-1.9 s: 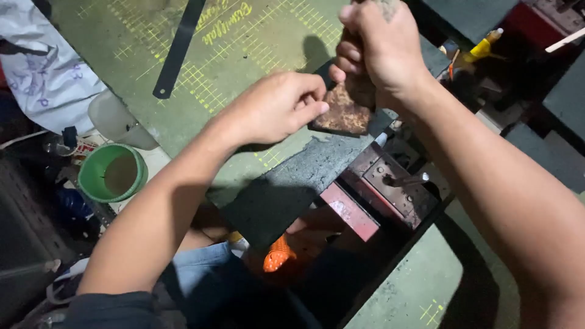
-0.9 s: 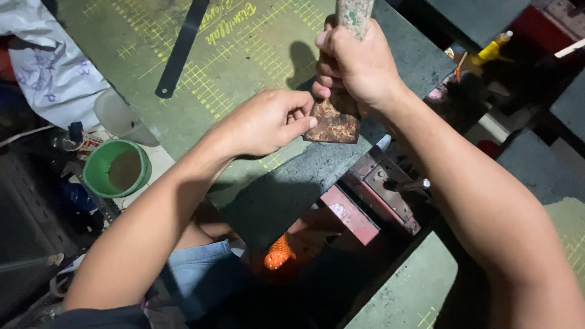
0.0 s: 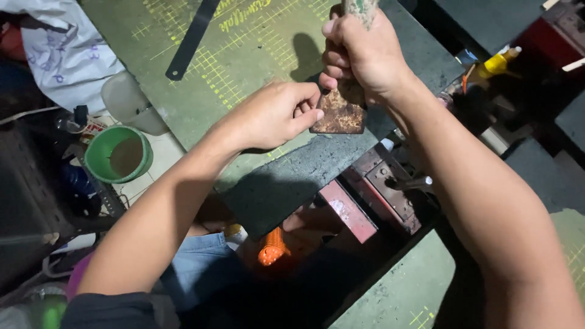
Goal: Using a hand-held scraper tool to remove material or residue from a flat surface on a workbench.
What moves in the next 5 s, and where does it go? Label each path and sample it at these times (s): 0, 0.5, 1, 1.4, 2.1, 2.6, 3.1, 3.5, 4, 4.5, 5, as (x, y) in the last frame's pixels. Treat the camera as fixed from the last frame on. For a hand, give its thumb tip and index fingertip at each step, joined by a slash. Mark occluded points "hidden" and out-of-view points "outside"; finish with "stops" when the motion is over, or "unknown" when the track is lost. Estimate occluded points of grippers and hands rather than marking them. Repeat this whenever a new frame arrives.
rusty metal scraper with worn handle: (346, 84) (342, 88) (377, 60) (401, 81) (401, 80) (413, 84) (421, 94) (410, 100) (437, 81) (472, 79) (425, 115)
left hand: (321, 112)/(303, 120) (316, 119)/(299, 126) (303, 111)/(315, 89) (328, 186)/(331, 136) (341, 111)/(327, 113) (319, 175)/(327, 138) (366, 99)/(367, 96) (368, 119)/(365, 123) (347, 90)/(365, 81) (348, 90)/(357, 82) (363, 127)/(368, 125)
right hand: (327, 32)/(353, 37) (328, 44)/(339, 39) outside/(402, 4) (401, 15)/(417, 35) (406, 13)/(400, 43) (458, 13)/(433, 62) (455, 23)/(457, 71) (430, 37)/(446, 66) (488, 6)/(490, 56) (580, 9)/(515, 44) (482, 45)/(465, 85)

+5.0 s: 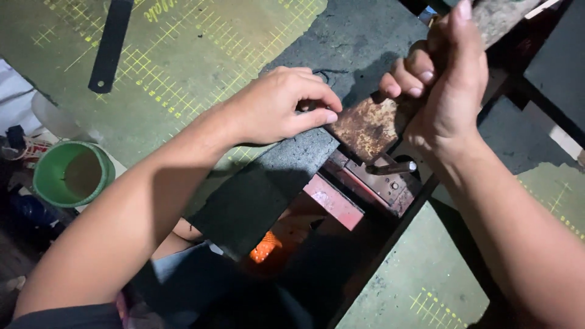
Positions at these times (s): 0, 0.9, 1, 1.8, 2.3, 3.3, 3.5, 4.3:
rusty metal scraper with worn handle: (402, 97) (368, 82) (367, 82) (363, 84) (362, 82) (374, 88) stops
left hand: (335, 115)/(340, 112) (325, 108)/(320, 113) (325, 107)/(317, 114) (320, 109)/(312, 118) (319, 105)/(308, 113) (330, 111)/(324, 115) (329, 114)/(321, 119) (330, 115)/(321, 119)
right hand: (459, 9)/(442, 57) outside/(390, 24) outside/(390, 29) outside/(383, 28) outside/(387, 30) outside/(408, 39) outside/(394, 33) (403, 0)/(396, 40)

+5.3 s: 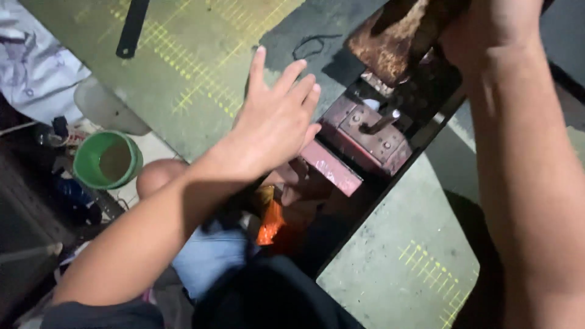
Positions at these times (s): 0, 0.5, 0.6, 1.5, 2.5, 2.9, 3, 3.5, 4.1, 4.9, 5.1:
rusty metal scraper with worn handle: (409, 20) (395, 44) (394, 40) (401, 24) (354, 76) (343, 72) (345, 64) (353, 35) (342, 43) (329, 48) (328, 49)
left hand: (321, 128)/(316, 84) (316, 120)/(317, 89) (314, 115)/(311, 96) (313, 40)/(296, 44) (322, 66)/(318, 67) (335, 46)/(316, 73) (334, 48)/(313, 74) (328, 70)/(316, 70) (327, 78)/(301, 80) (321, 84)/(303, 92) (320, 85)/(300, 93)
right hand: outside/(444, 3) (396, 15)/(397, 35) (399, 9)/(399, 28) outside (415, 54)/(412, 49) (373, 62)/(390, 76) (368, 65)/(372, 70) (359, 42)/(350, 40) outside/(321, 11) (295, 2)/(309, 31) (292, 6)/(310, 31)

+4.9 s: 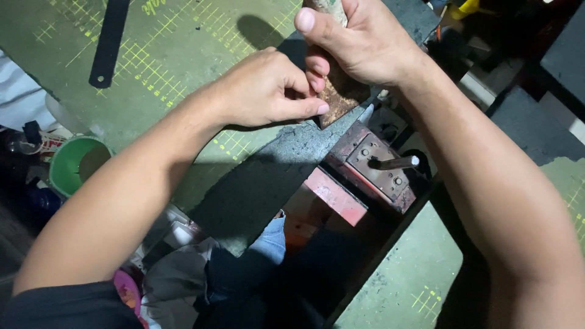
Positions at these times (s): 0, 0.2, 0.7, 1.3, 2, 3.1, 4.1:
rusty metal scraper with worn handle: (340, 75) (339, 76) (386, 51) (385, 84) (381, 90) (376, 89) (385, 95)
left hand: (326, 108)/(306, 114) (325, 110)/(302, 115) (325, 95)/(326, 90) (348, 109)/(334, 109) (345, 111)/(324, 112) (340, 111)/(315, 113) (345, 115)/(323, 117)
right hand: (302, 24)/(316, 54) (299, 27)/(317, 53) outside/(404, 9) (406, 1)/(406, 50) (399, 9)/(398, 52) (398, 4)/(393, 55) (407, 13)/(402, 62)

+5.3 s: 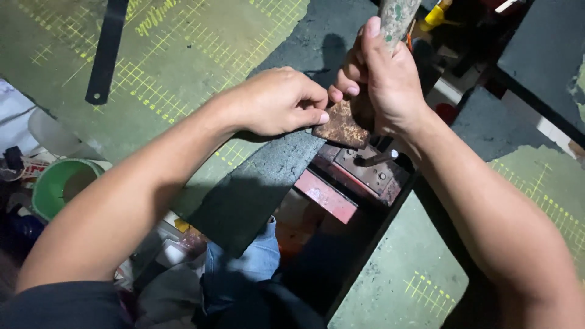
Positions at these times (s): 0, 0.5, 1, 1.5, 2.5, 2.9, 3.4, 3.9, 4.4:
rusty metal scraper with worn handle: (358, 96) (356, 90) (354, 96) (351, 84) (351, 86) (351, 84) (345, 88) (353, 78) (340, 87)
left hand: (327, 116)/(304, 119) (324, 110)/(299, 113) (322, 114)/(300, 116) (317, 102)/(305, 105) (316, 104)/(308, 105) (316, 107)/(308, 108) (313, 111)/(294, 111) (316, 103)/(303, 108) (310, 111)/(293, 111)
right hand: (372, 19)/(371, 66) (370, 13)/(368, 54) (369, 20)/(368, 65) (379, 13)/(372, 64) (381, 8)/(369, 54) (369, 12)/(369, 68) (362, 19)/(358, 64) (384, 6)/(368, 53) (354, 16)/(355, 63)

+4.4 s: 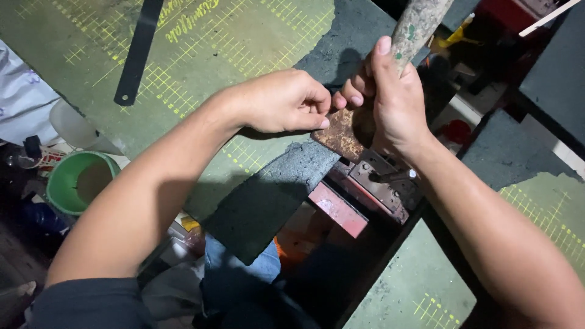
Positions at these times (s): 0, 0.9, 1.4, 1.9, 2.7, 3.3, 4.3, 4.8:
rusty metal scraper with worn handle: (363, 106) (363, 105) (360, 105) (378, 90) (348, 94) (348, 92) (391, 100) (391, 108)
left hand: (329, 126)/(312, 125) (330, 125)/(315, 125) (326, 125)/(312, 122) (331, 115)/(328, 114) (324, 117)/(313, 117) (321, 117)/(303, 116) (346, 120)/(343, 125) (345, 124)/(338, 129)
right hand: (383, 40)/(379, 83) (382, 40)/(379, 84) (380, 41)/(375, 84) (408, 26)/(390, 64) (349, 21)/(359, 68) (347, 25)/(355, 64) (428, 17)/(419, 41) (427, 33)/(435, 63)

